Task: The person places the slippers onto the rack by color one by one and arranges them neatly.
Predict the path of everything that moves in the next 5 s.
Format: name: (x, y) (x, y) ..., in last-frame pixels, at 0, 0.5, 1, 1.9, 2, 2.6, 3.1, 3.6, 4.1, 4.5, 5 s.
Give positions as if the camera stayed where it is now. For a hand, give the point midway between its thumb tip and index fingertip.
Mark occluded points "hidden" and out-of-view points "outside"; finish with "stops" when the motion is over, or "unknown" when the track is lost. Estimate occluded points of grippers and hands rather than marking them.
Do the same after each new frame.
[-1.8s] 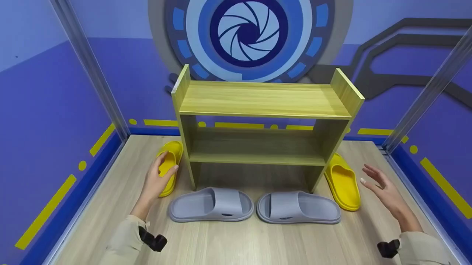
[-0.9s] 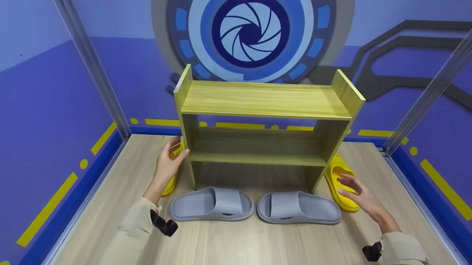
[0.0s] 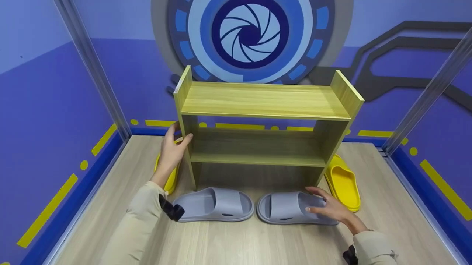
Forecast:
gray slipper: (299, 208) (299, 208) (297, 208) (296, 206) (297, 206) (303, 201) (307, 194) (312, 187) (315, 175) (318, 165) (320, 145)
right hand: (310, 200) (302, 203) (302, 208) (301, 205) (302, 204) (309, 199) (314, 193) (319, 184) (322, 174) (325, 164) (330, 144)

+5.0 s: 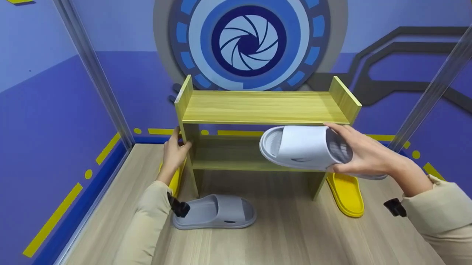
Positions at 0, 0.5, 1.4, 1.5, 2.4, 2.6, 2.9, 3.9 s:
gray slipper: (319, 150) (321, 136) (313, 116) (313, 115) (297, 113) (295, 111) (294, 108) (290, 102)
right hand: (329, 149) (331, 134) (318, 110) (315, 109) (296, 101) (294, 99) (294, 96) (291, 90)

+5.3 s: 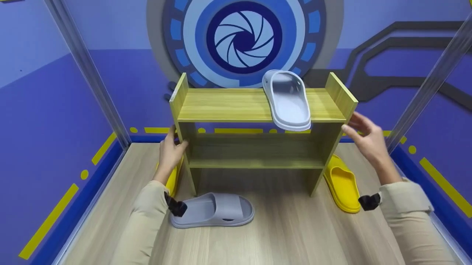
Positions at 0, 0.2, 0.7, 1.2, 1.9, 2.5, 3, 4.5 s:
left hand: (187, 134) (186, 134) (187, 134) (189, 140) (201, 189) (214, 210) (211, 210) (215, 208)
right hand: (347, 123) (340, 137) (331, 147) stops

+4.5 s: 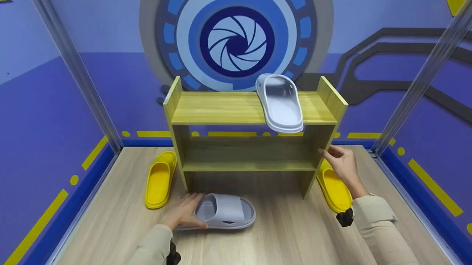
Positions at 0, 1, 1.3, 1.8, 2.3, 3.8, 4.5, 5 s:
gray slipper: (213, 213) (222, 204) (223, 199) (221, 187) (211, 175) (203, 133) (212, 119) (214, 113)
left hand: (209, 212) (217, 203) (217, 198) (215, 186) (205, 174) (196, 132) (205, 122) (211, 120)

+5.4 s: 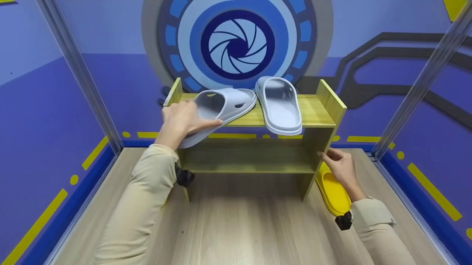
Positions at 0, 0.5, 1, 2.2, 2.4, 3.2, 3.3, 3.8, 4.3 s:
gray slipper: (214, 113) (212, 113) (214, 116) (233, 107) stops
left hand: (210, 119) (194, 134) (194, 139) (231, 126) (232, 125) (229, 124) (226, 125) (195, 121) (161, 128)

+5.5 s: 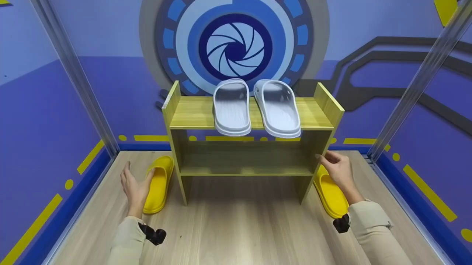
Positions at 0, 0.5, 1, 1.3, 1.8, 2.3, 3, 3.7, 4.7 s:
yellow slipper: (158, 185) (158, 185) (158, 185) (158, 185) (157, 184) (157, 183) (157, 183) (149, 180) (139, 187)
left hand: (144, 167) (148, 180) (152, 189) (152, 193) (154, 199) (154, 201) (156, 200) (144, 193) (123, 196)

